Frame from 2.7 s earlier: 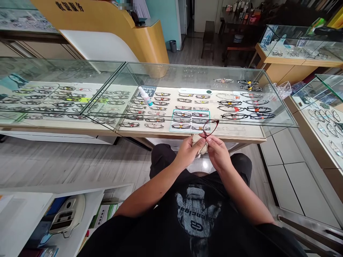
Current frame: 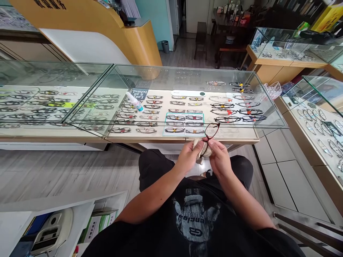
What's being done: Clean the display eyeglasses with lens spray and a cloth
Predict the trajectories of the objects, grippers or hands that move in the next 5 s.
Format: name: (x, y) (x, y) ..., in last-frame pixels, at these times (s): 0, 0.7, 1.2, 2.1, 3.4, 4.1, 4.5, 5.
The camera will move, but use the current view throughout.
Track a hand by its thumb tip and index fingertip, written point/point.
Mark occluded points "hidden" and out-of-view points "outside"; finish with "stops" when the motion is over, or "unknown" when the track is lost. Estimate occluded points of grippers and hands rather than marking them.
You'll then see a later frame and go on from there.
dark red plastic-framed eyeglasses: (208, 139) (210, 136) (208, 139) (203, 137) (206, 133) (207, 135) (213, 131) (218, 127)
cream cleaning cloth: (200, 149) (203, 151) (200, 151) (196, 149) (197, 146) (199, 148) (198, 152) (163, 128)
left hand: (205, 141)/(206, 147) (207, 144)/(206, 148) (204, 141)/(206, 147) (204, 140)/(203, 143) (206, 140)/(205, 140) (212, 146)/(207, 140) (203, 139)/(205, 143) (166, 102)/(170, 101)
right hand: (209, 142)/(208, 142) (212, 139)/(209, 138) (209, 141)/(206, 141) (203, 140)/(202, 140) (207, 137)/(206, 138) (210, 136)/(208, 137) (218, 131)/(214, 132) (225, 126)/(219, 129)

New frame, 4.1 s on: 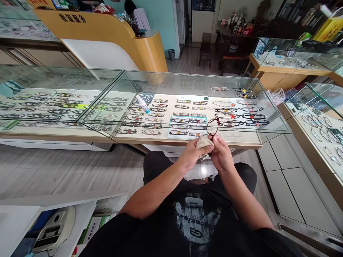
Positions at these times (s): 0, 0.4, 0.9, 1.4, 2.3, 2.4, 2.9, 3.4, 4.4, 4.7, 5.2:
dark red plastic-framed eyeglasses: (211, 137) (217, 132) (221, 129) (214, 131) (208, 132) (206, 125) hidden hidden hidden hidden (210, 104)
cream cleaning cloth: (204, 146) (203, 149) (177, 118) (167, 108) stops
left hand: (215, 148)/(211, 142) (207, 140)/(208, 144) (173, 105)/(176, 104) (170, 108)/(170, 98) (196, 141)/(192, 118) (194, 136)/(187, 112) unknown
right hand: (214, 138)/(211, 139) (221, 133)/(217, 134) (228, 128)/(222, 131) (222, 134)/(216, 135) (218, 153)/(215, 129) (221, 143)/(224, 119) unknown

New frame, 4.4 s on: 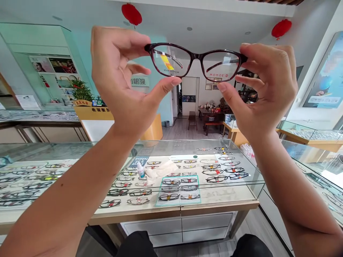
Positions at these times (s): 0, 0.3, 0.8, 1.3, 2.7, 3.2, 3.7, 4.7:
dark red plastic-framed eyeglasses: (197, 61) (202, 79) (193, 167) (190, 199) (197, 212) (197, 213) (200, 220) (193, 232)
left hand: (181, 94)/(151, 41) (186, 116)/(157, 55) (189, 180)/(174, 159) (183, 210)/(173, 194) (191, 225)/(181, 210) (191, 225)/(181, 208) (192, 231)/(188, 208) (185, 217)/(197, 211)
right hand: (224, 87)/(240, 50) (226, 102)/(244, 68) (209, 174)/(214, 158) (203, 208)/(206, 194) (208, 219)/(213, 208) (211, 219)/(214, 209) (200, 218)/(198, 219) (194, 223)/(190, 225)

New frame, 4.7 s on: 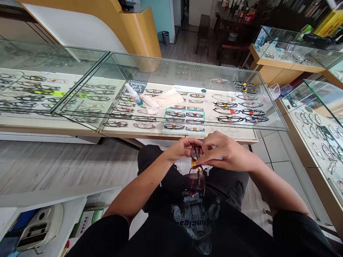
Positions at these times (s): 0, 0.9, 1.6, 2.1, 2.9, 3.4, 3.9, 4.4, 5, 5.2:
dark red plastic-framed eyeglasses: (197, 168) (222, 81) (223, 91) stops
thin round metal-framed eyeglasses: (219, 81) (219, 81) (219, 81) (218, 80) (204, 86) (195, 130) (198, 140) (202, 142) (210, 134) (209, 137)
left hand: (189, 155)/(201, 147) (181, 103)/(177, 109) (181, 104)/(177, 110) (181, 105)/(178, 109) (182, 103)/(180, 107) (194, 128)/(195, 127) (199, 139)/(197, 136) (202, 143)/(199, 136) (195, 140)/(189, 138) (196, 142)/(191, 142)
right hand: (201, 166)/(196, 167) (226, 82)/(225, 80) (223, 77)/(221, 79) (215, 78)/(218, 81) (209, 83)/(202, 86) (205, 129)/(195, 130) (204, 142)/(196, 141) (202, 141)/(203, 143) (213, 134)/(213, 134) (215, 134)/(215, 136)

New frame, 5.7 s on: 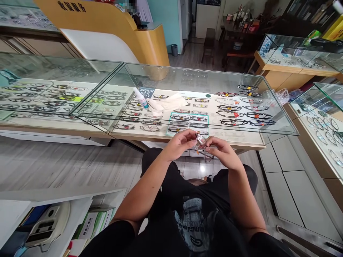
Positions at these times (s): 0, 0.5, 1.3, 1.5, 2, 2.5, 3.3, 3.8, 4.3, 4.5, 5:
small white lens spray bottle: (141, 99) (141, 99) (141, 99) (139, 98) (138, 104) (184, 133) (193, 148) (189, 141) (189, 137) (190, 136) (190, 141)
thin round metal-framed eyeglasses: (203, 147) (207, 153) (207, 150) (208, 150) (212, 145) (205, 144) (211, 140) (211, 141) (202, 146) stops
left hand: (198, 141)/(198, 138) (193, 140)/(197, 141) (144, 99)/(130, 89) (149, 96)/(143, 95) (152, 104)/(145, 104) (187, 126)/(187, 139) (203, 149)/(193, 153) (198, 143)/(191, 144) (202, 144)/(186, 134) (203, 143)/(187, 133) (203, 150)/(187, 137)
right hand: (205, 148)/(208, 150) (207, 152)/(206, 155) (209, 149)/(208, 152) (210, 148)/(209, 151) (214, 144)/(213, 147) (204, 144)/(205, 147) (212, 139)/(213, 144) (213, 140)/(212, 144) (205, 145)/(203, 148) (203, 146)/(201, 148) (205, 143)/(202, 145)

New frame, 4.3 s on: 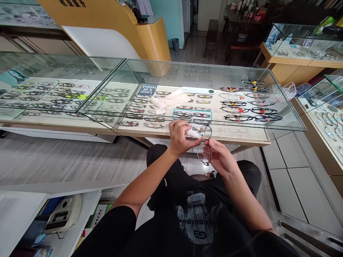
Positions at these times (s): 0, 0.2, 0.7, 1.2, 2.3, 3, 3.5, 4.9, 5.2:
cream cleaning cloth: (169, 101) (169, 101) (169, 101) (169, 101) (169, 101) (171, 100) (170, 100) (165, 115) (167, 122)
small white lens spray bottle: (192, 133) (194, 133) (194, 138) (195, 143) (132, 94) stops
thin round metal-framed eyeglasses: (206, 142) (206, 143) (206, 140) (207, 137) (211, 135) (210, 134) (209, 135) stops
left hand: (205, 140)/(189, 130) (206, 140)/(190, 129) (207, 146)/(191, 134) (206, 153)/(193, 138) (141, 96)/(135, 92) (156, 103)/(159, 94) (158, 108)/(156, 107) (166, 114)/(161, 113) (165, 115)/(158, 113)
right hand: (209, 141)/(207, 144) (207, 142)/(205, 144) (209, 139)/(206, 141) (210, 136)/(208, 137) (213, 134)/(213, 135) (212, 133)/(212, 135) (210, 134)/(214, 139) (211, 132)/(211, 134) (211, 133)/(210, 134)

